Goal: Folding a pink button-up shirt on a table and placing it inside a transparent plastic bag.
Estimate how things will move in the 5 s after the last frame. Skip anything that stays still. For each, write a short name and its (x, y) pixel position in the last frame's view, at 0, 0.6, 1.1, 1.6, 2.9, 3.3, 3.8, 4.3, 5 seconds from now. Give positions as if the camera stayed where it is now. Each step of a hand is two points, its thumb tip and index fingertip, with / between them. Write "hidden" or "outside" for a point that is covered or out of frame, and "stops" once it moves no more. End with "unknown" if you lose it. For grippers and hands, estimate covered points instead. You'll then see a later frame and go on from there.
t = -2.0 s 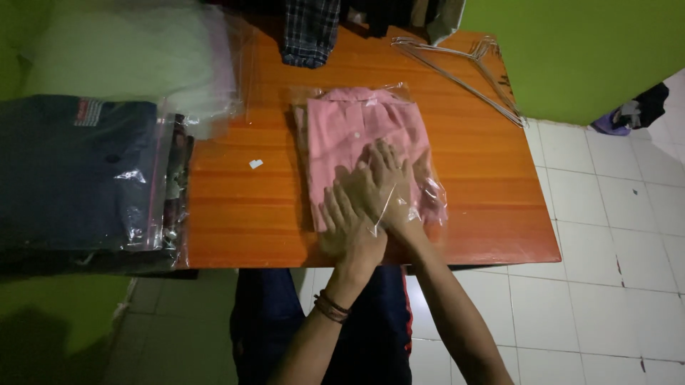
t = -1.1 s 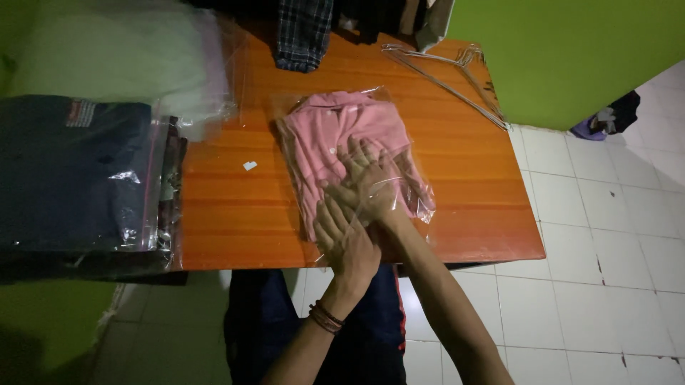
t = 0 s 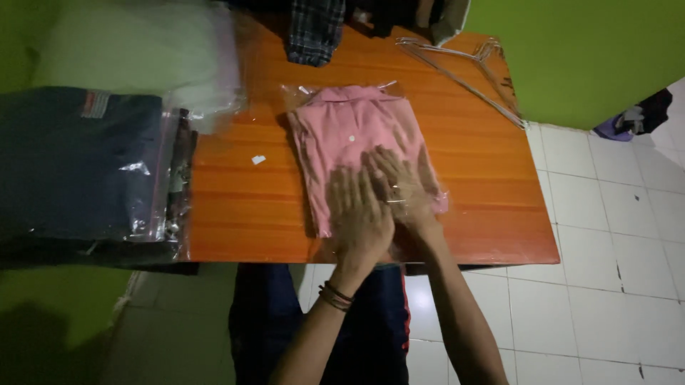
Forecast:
pink button-up shirt: (362, 158) (360, 156) (354, 157) (357, 160) (363, 168) (358, 164) (360, 167) (360, 167) (354, 190)
transparent plastic bag: (363, 169) (361, 168) (355, 162) (358, 163) (364, 180) (361, 182) (362, 183) (363, 184) (353, 193)
left hand: (390, 199)/(363, 166) (364, 177)/(322, 163) (364, 154)/(336, 133) (363, 156)/(322, 141) (378, 293)/(358, 253) (375, 298)/(361, 256) (364, 303)/(355, 261) (319, 289)/(327, 262) (277, 262)/(283, 257)
right hand: (378, 177)/(374, 154) (371, 167)/(393, 139) (364, 147)/(368, 126) (363, 145)/(382, 115) (369, 239)/(373, 196) (364, 220)/(372, 183) (409, 267)/(405, 245) (434, 282)/(420, 240) (426, 266)/(428, 261)

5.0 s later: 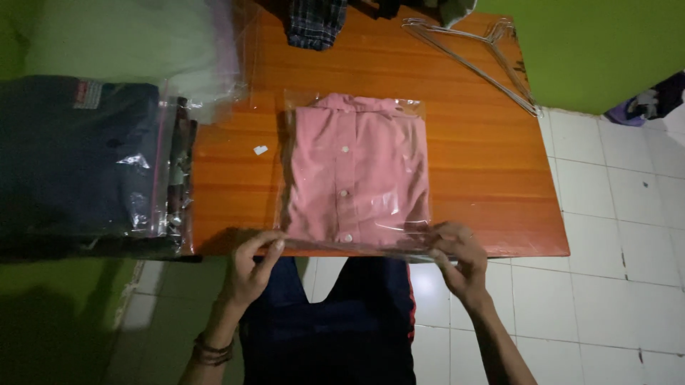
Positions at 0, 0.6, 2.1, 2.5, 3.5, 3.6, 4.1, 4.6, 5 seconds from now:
left hand: (279, 242)/(285, 238) (287, 228)/(286, 226) (295, 230)/(286, 213) (291, 225)/(282, 216) (296, 256)/(279, 217) (298, 254)/(278, 217) (295, 224)/(283, 211) (326, 247)/(330, 217) (333, 227)/(334, 211)
right hand: (430, 248)/(431, 243) (414, 220)/(428, 213) (319, 239)/(324, 212) (388, 222)/(399, 214) (420, 224)/(415, 209) (419, 222)/(417, 209) (422, 228)/(420, 203) (426, 231)/(440, 210) (357, 235)/(348, 208)

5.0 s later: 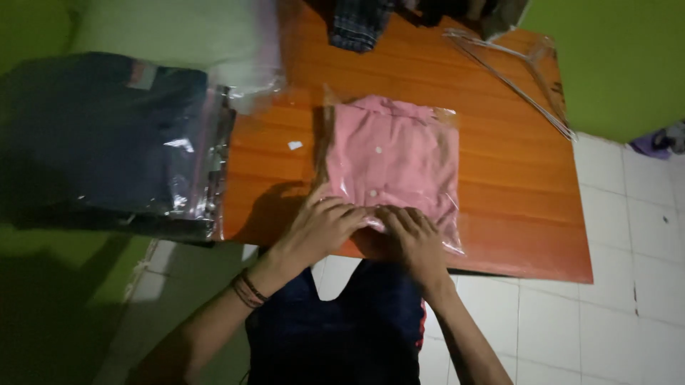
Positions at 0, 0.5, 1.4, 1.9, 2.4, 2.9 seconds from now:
pink button-up shirt: (391, 169) (427, 132) (91, 100) (93, 113) (91, 125) (111, 116)
transparent plastic bag: (391, 169) (428, 132) (91, 100) (94, 115) (92, 128) (111, 118)
left hand: (363, 226)/(364, 211) (298, 158)/(285, 130) unknown
right hand: (386, 237)/(379, 209) (480, 159)/(473, 143) (198, 73)/(182, 80) (163, 93)/(164, 105) (209, 109)/(212, 112) (251, 125)/(247, 124)

